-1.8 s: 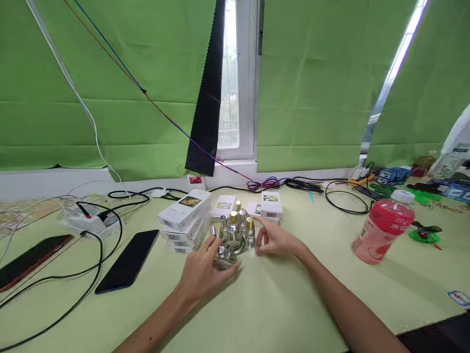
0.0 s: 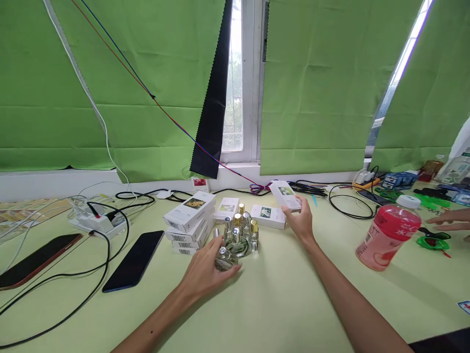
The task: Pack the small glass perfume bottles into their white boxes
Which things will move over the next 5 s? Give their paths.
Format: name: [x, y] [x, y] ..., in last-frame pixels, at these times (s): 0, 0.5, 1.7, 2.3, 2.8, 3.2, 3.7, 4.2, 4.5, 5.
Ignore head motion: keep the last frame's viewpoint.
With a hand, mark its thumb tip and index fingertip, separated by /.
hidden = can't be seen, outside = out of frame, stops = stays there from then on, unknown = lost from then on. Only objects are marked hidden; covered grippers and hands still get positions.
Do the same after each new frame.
white perfume box with flower picture: [285, 195] [268, 208] [284, 194] [274, 205] stops
white perfume box with flower picture: [268, 216] [268, 216] [276, 204] [266, 213] [281, 219] stops
clear glass perfume bottle with silver neck: [225, 259] [227, 260] [228, 259] [231, 258] [235, 262] [243, 264] [236, 256] [235, 252] [234, 254] [232, 256]
glass perfume bottle with gold cap: [254, 236] [254, 236] [254, 236] [254, 236] [266, 235] [270, 232] [271, 221] [268, 221] stops
glass perfume bottle with silver cap: [238, 242] [238, 242] [238, 242] [238, 242] [238, 242] [238, 242] [238, 242] [252, 245] hidden hidden
left hand: [236, 262]/[228, 247] [237, 263]/[229, 249] [238, 262]/[230, 249] [242, 263]/[236, 247] [246, 269]/[240, 249] [253, 275]/[249, 252] [245, 260]/[235, 252] [238, 251]/[233, 241] [219, 242]/[225, 230] [219, 251]/[230, 240]
right hand: [285, 206]/[294, 196] [270, 221]/[278, 200] [283, 203]/[293, 192] [273, 216]/[282, 201] [252, 247]/[260, 204] [262, 246]/[266, 201] [270, 229]/[266, 208] [247, 223]/[245, 207] [245, 233]/[235, 223] [228, 249]/[229, 241]

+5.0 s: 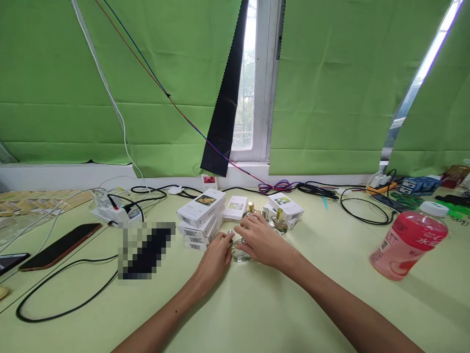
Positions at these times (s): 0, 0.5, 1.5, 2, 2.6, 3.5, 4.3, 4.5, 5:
clear glass perfume bottle with silver neck: [242, 253] [242, 251] [251, 250] [258, 250] [251, 250] [241, 246] stops
silver bottle cap: [230, 234] [230, 240] [233, 242] [241, 242] [231, 242] [220, 243] stops
glass perfume bottle with gold cap: [280, 222] [280, 222] [280, 222] [280, 222] hidden hidden [281, 218] [282, 220] [281, 235]
glass perfume bottle with silver cap: hidden hidden hidden hidden [262, 237] [256, 241] [271, 242] [275, 242] [284, 243]
left hand: [227, 247]/[238, 237] [228, 250]/[235, 247] [239, 243]/[238, 238] [255, 256]/[249, 238] [247, 255]/[245, 247] [241, 251]/[237, 250] stops
right hand: [238, 246]/[238, 238] [243, 253]/[240, 244] [255, 251]/[254, 246] [252, 237]/[253, 238] [260, 234]/[254, 221] [268, 259]/[255, 240] [287, 251]/[266, 243] [295, 252]/[272, 244] [265, 213]/[264, 207]

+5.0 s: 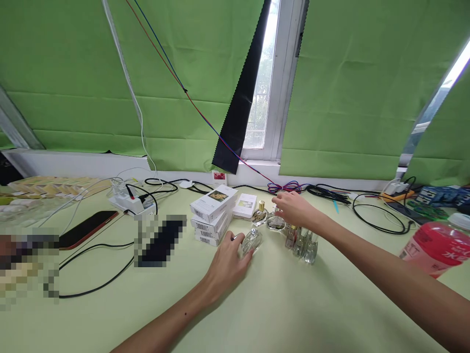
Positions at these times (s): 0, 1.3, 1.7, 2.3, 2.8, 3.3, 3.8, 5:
glass perfume bottle with silver cap: [276, 222] [287, 223] stops
left hand: [251, 248]/[247, 246] [251, 248]/[248, 247] [251, 248]/[248, 247] [252, 249]/[248, 247] [253, 249]/[249, 246] [256, 252]/[252, 247] [256, 252]/[252, 247] [255, 256]/[252, 244]
right hand: [276, 212]/[275, 206] [274, 212]/[271, 216] [273, 223]/[267, 215] [273, 226]/[271, 223] [277, 204]/[272, 204] [255, 219]/[255, 226] [261, 220]/[258, 222] [260, 232]/[256, 231]

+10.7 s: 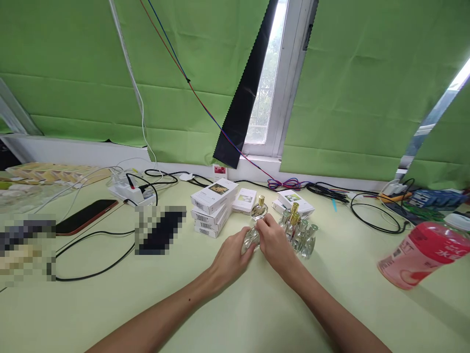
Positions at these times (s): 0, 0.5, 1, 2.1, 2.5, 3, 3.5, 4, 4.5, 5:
silver bottle cap: hidden [239, 229] hidden hidden hidden [244, 237] [243, 233] [242, 221] [251, 230] [262, 218]
left hand: [254, 244]/[256, 236] [253, 244]/[254, 238] [252, 244]/[255, 239] [259, 245]/[256, 237] [246, 239]/[250, 230] [244, 240]/[248, 235] [243, 233]/[249, 231] [243, 227]/[247, 215] [251, 236]/[253, 223] [256, 241]/[251, 228]
right hand: [264, 229]/[256, 236] [266, 237]/[254, 236] [265, 237]/[253, 235] [258, 225]/[257, 228] [261, 225]/[258, 227] [261, 224]/[258, 228] [256, 229]/[255, 226] [254, 227]/[256, 223] [256, 227]/[256, 223] [270, 220]/[267, 214]

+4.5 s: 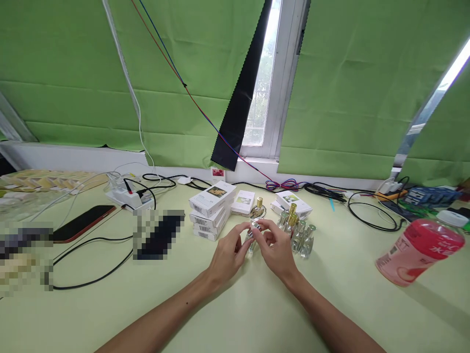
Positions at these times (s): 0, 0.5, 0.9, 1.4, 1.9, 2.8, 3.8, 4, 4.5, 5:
silver bottle cap: [250, 232] [261, 220] [259, 221] [255, 223] stops
left hand: [250, 238]/[251, 226] [256, 243]/[250, 230] [253, 245]/[255, 236] stops
right hand: [254, 229]/[255, 225] [268, 222]/[265, 216] [264, 223]/[261, 218] [260, 226]/[254, 220] [256, 230]/[252, 221] stops

